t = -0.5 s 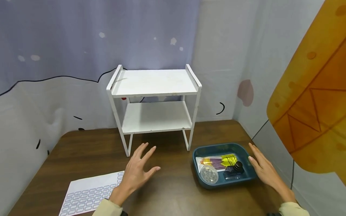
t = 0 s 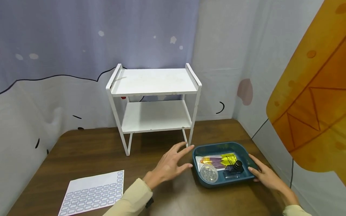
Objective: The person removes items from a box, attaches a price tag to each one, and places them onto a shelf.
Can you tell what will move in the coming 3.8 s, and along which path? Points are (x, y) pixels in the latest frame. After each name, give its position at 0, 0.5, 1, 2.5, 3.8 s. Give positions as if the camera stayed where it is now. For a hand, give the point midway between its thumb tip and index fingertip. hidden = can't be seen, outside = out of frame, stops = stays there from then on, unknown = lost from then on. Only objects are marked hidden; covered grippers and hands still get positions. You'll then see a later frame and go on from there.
dark perfume bottle: (234, 170) (234, 170) (235, 169) (220, 156) (160, 167)
left hand: (191, 155) (225, 163) (238, 167) (220, 148) (159, 162)

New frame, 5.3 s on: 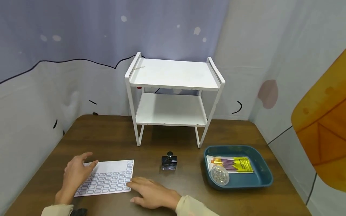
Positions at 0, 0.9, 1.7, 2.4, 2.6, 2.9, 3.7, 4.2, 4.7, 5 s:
white sheet of price labels: (105, 178) (104, 179) (105, 170) (120, 159) (127, 162) (135, 171) (142, 184) (145, 185) stops
left hand: (95, 157) (94, 163) (90, 160) (93, 157) (101, 161) (115, 161) (145, 155) (149, 156) stops
right hand: (128, 190) (123, 197) (131, 173) (144, 148) (150, 145) (154, 149) (156, 161) stops

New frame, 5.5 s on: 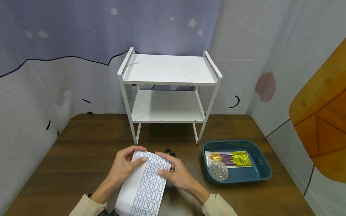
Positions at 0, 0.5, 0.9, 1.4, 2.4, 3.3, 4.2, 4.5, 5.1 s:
dark perfume bottle: (170, 154) (170, 154) (170, 154) (170, 154) (170, 154) (170, 159) stops
white sheet of price labels: (143, 185) (143, 187) (141, 187) (136, 191) hidden (105, 183) stops
small blue-bordered price sticker: (146, 156) (144, 159) (142, 156) (133, 153) (118, 152) (145, 163) (147, 163) (152, 165) (162, 166)
left hand: (145, 154) (145, 155) (143, 154) (134, 151) (119, 149) (143, 163) (149, 163) (152, 164) (160, 162)
right hand: (156, 161) (153, 163) (150, 166) (145, 171) unknown

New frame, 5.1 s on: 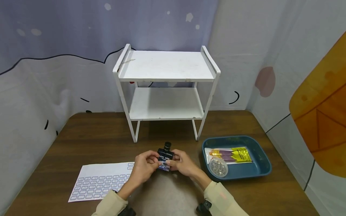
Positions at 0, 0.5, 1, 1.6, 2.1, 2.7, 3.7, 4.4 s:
dark perfume bottle: (165, 159) (165, 159) (164, 160) (164, 160) (166, 161) (172, 164) stops
small blue-bordered price sticker: (162, 163) (163, 164) (163, 164) (162, 164) (164, 165) (170, 169) stops
left hand: (159, 159) (159, 158) (159, 159) (158, 157) (158, 158) (125, 109) (119, 86) (119, 84)
right hand: (165, 158) (164, 158) (163, 159) (164, 158) (167, 160) (173, 159) stops

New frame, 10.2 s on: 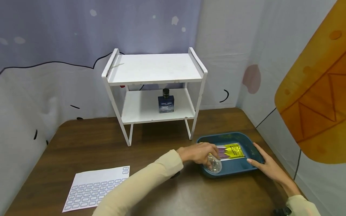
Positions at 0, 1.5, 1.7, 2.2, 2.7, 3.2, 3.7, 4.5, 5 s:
round clear container of pins: (214, 164) (215, 164) (215, 164) (215, 164) (216, 155) (199, 153) (173, 166) (163, 170) (163, 170)
left hand: (213, 163) (214, 166) (214, 166) (215, 166) (216, 156) (199, 155) (174, 168) (163, 172) (164, 170)

